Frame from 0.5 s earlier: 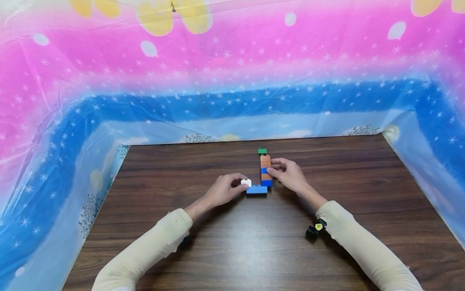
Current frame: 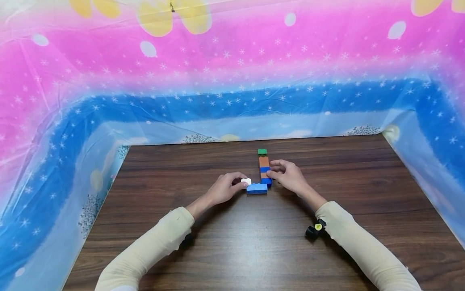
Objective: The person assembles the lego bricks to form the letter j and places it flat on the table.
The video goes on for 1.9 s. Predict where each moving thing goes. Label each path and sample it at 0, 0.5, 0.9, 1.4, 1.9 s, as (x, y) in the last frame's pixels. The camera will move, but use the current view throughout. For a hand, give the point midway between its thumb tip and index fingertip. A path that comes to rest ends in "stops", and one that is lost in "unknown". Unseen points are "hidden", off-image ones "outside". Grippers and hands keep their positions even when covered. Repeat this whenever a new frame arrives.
right hand: (262, 167) (262, 167) (266, 159) (261, 148) (259, 149)

